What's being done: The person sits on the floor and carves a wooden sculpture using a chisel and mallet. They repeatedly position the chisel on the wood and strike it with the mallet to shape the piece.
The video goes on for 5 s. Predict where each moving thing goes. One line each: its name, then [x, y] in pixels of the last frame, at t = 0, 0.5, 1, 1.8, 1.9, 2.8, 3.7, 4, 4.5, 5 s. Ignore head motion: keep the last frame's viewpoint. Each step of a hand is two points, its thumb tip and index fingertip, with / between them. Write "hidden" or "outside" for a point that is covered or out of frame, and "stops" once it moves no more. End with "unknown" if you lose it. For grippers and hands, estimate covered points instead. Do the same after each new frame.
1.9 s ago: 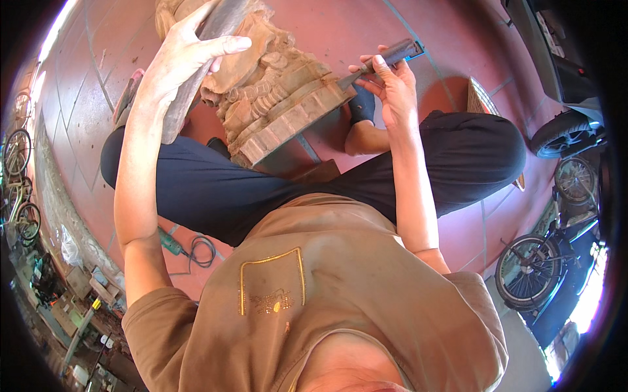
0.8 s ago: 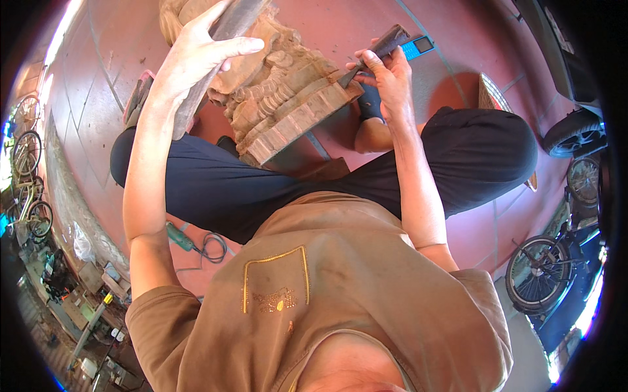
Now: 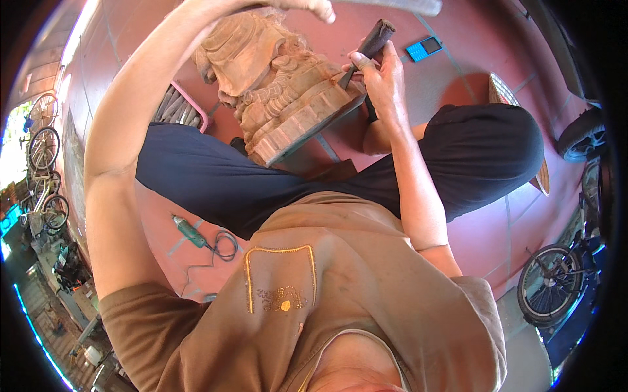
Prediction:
long wooden mallet: [368, 2] hidden hidden [307, 13] [310, 8] [305, 2] [230, 36] [232, 38] [250, 22] [338, 17]
dark-handled chisel: [370, 48] [362, 46] [355, 46] [368, 47] [368, 47] [365, 47] [386, 56] [385, 59] [383, 58] [379, 55]
left hand: [327, 17]/outside [328, 2]/outside outside [294, 46]/outside [305, 37]/outside [289, 23]/outside [257, 56]/outside [263, 58]/[258, 1] [286, 48]/outside [330, 40]/outside
right hand: [353, 53]/[362, 48] [345, 54]/[354, 46] [338, 55]/[347, 48] [351, 52]/[359, 46] [351, 54]/[360, 47] [349, 54]/[356, 48] [374, 56]/[380, 46] [373, 59]/[378, 49] [369, 61]/[376, 49] [364, 62]/[371, 53]

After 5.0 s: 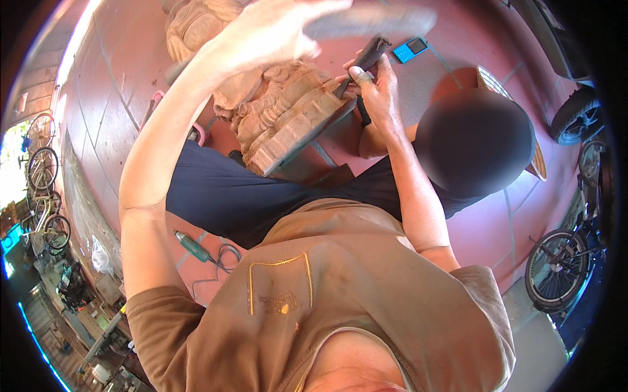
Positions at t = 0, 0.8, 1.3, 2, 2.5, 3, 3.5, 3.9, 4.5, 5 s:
long wooden mallet: [324, 25] hidden hidden [322, 12] [318, 14] [328, 19] [432, 16] [462, 13] [346, 42] [229, 76]
dark-handled chisel: [366, 60] [367, 60] [364, 62] [368, 63] [371, 66] [380, 70] [379, 73] [377, 72] [377, 76] [369, 68]
left hand: [317, 48]/outside [332, 10]/outside outside [307, 26]/outside [304, 36]/outside [312, 39]/outside [324, 38]/outside [339, 39]/outside [332, 47]/[370, 8] [266, 57]/[257, 39]
right hand: [352, 67]/[358, 58] [353, 67]/[358, 57] [350, 68]/[355, 58] [355, 68]/[359, 56] [359, 69]/[362, 58] [370, 72]/[372, 63] [369, 72]/[370, 65] [367, 73]/[369, 64] [364, 77]/[369, 67] [349, 82]/[357, 60]

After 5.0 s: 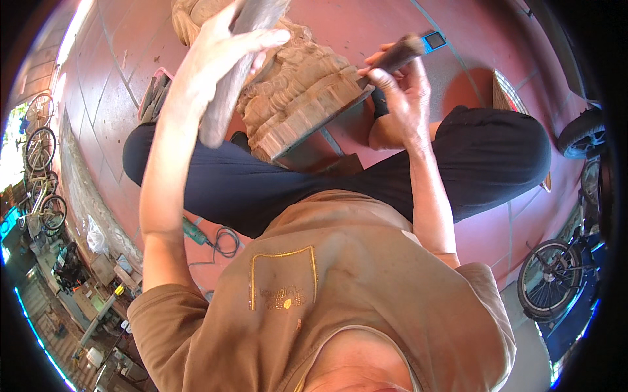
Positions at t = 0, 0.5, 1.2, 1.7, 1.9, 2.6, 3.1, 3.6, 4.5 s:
long wooden mallet: [241, 54] [218, 114] [232, 127] [194, 129] [236, 127] [252, 124] [253, 125] [230, 110] [262, 103]
dark-handled chisel: [392, 59] [295, 130] [296, 128] [294, 118] [293, 118] [309, 100] [313, 87] [344, 66] [406, 14]
left hand: [286, 36]/[274, 16] [235, 131]/[234, 121] [255, 149]/[244, 131] [238, 150]/[211, 129] [267, 162]/[222, 124] [283, 150]/[230, 108] [280, 161]/[217, 117] [251, 135]/[220, 95] [269, 102]/[237, 81]
right hand: [370, 71]/[380, 49] [315, 130]/[289, 114] [314, 130]/[296, 111] [319, 117]/[300, 99] [319, 116]/[300, 98] [331, 102]/[312, 83] [325, 95]/[316, 76] [335, 83]/[338, 62] [376, 25]/[383, 3]

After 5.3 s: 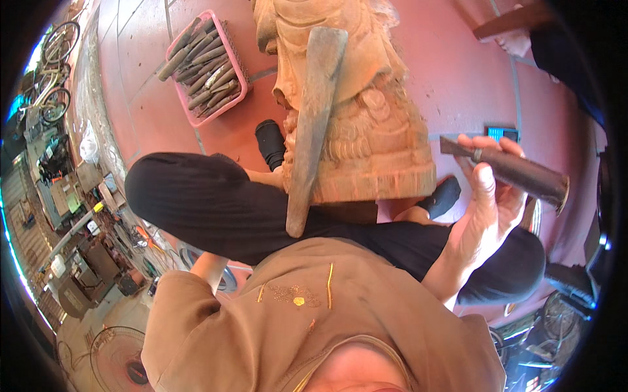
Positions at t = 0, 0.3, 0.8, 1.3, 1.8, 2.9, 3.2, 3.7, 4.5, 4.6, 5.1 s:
long wooden mallet: [314, 122] [314, 122] [314, 122] [314, 122] [314, 122] [287, 174] [314, 193] [313, 206] [285, 220] [261, 233] [280, 214]
dark-handled chisel: [505, 169] [494, 120] [481, 140] [529, 221] [442, 126] [381, 150] [378, 150] [374, 153] [366, 158] stops
left hand: [282, 178]/[281, 167] [300, 176]/[298, 166] [318, 163]/[316, 153] [231, 190]/[227, 176] [273, 162]/[245, 129] [323, 207]/[295, 158] [345, 236]/[318, 183] [348, 244]/[309, 202] [327, 254]/[285, 216] [324, 255]/[278, 220] [334, 245]/[294, 213]
right hand: [477, 162]/[500, 139] [470, 120]/[487, 104] [460, 146]/[474, 120] [503, 231]/[533, 179] [431, 159]/[421, 101] [386, 178]/[364, 131] [382, 177]/[360, 132] [381, 182]/[357, 136] [382, 180]/[359, 150] [382, 178]/[358, 149] [379, 183]/[357, 148]

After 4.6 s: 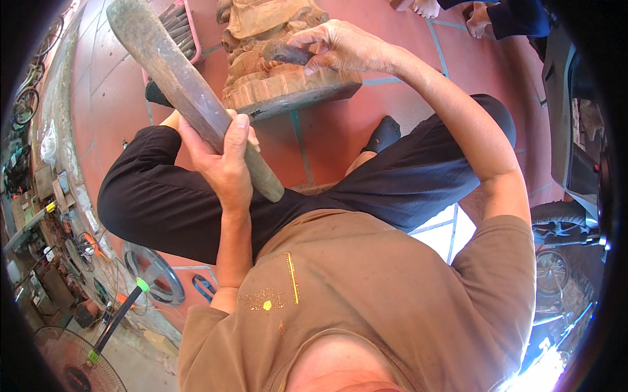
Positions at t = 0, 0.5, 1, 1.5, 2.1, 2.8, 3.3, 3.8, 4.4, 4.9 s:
long wooden mallet: [194, 103] [215, 91] [255, 96] [228, 99] [233, 104] [240, 103] [244, 101] [243, 104] [253, 105] [266, 104]
dark-handled chisel: [292, 55] [292, 57] [292, 58] [316, 42] [311, 45] [311, 51] [310, 53] [310, 53] [308, 56] [309, 59]
left hand: [254, 117]/[212, 92] [265, 117]/[228, 91] [278, 118]/[249, 92] [261, 117]/[236, 95] [267, 123]/[240, 95] [271, 125]/[245, 97] [275, 127]/[246, 96] [275, 130]/[243, 97] [282, 132]/[243, 98] [287, 132]/[245, 98]
right hand: [309, 73]/[286, 51] [306, 77]/[285, 50] [307, 77]/[285, 50] [320, 64]/[306, 42] [313, 65]/[295, 42] [319, 74]/[300, 50] [318, 73]/[300, 44] [317, 71]/[299, 43] [317, 78]/[301, 52] [320, 77]/[297, 52]

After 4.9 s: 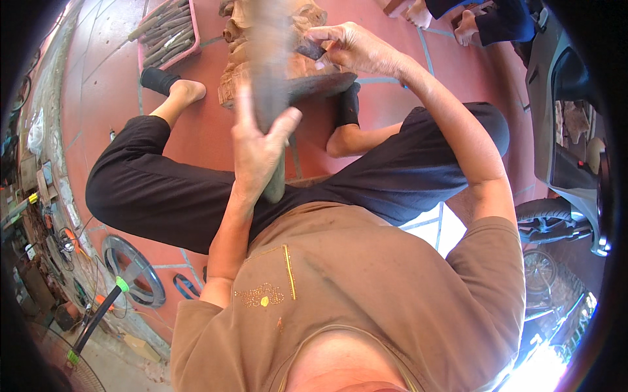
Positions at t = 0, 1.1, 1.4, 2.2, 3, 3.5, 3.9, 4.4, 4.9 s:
long wooden mallet: [269, 83] [246, 82] [244, 83] [245, 84] [219, 90] [244, 84] [225, 83] [273, 82] [263, 83]
left hand: [288, 110]/[249, 76] [276, 107]/[243, 75] [275, 107]/[242, 76] [286, 110]/[237, 75] [271, 107]/[222, 75] [288, 106]/[240, 70] [272, 103]/[220, 74] [289, 112]/[248, 77] [286, 111]/[252, 76]
right hand: [319, 66]/[299, 41] [324, 59]/[317, 43] [324, 63]/[314, 45] [323, 68]/[307, 45] [322, 70]/[304, 47] stops

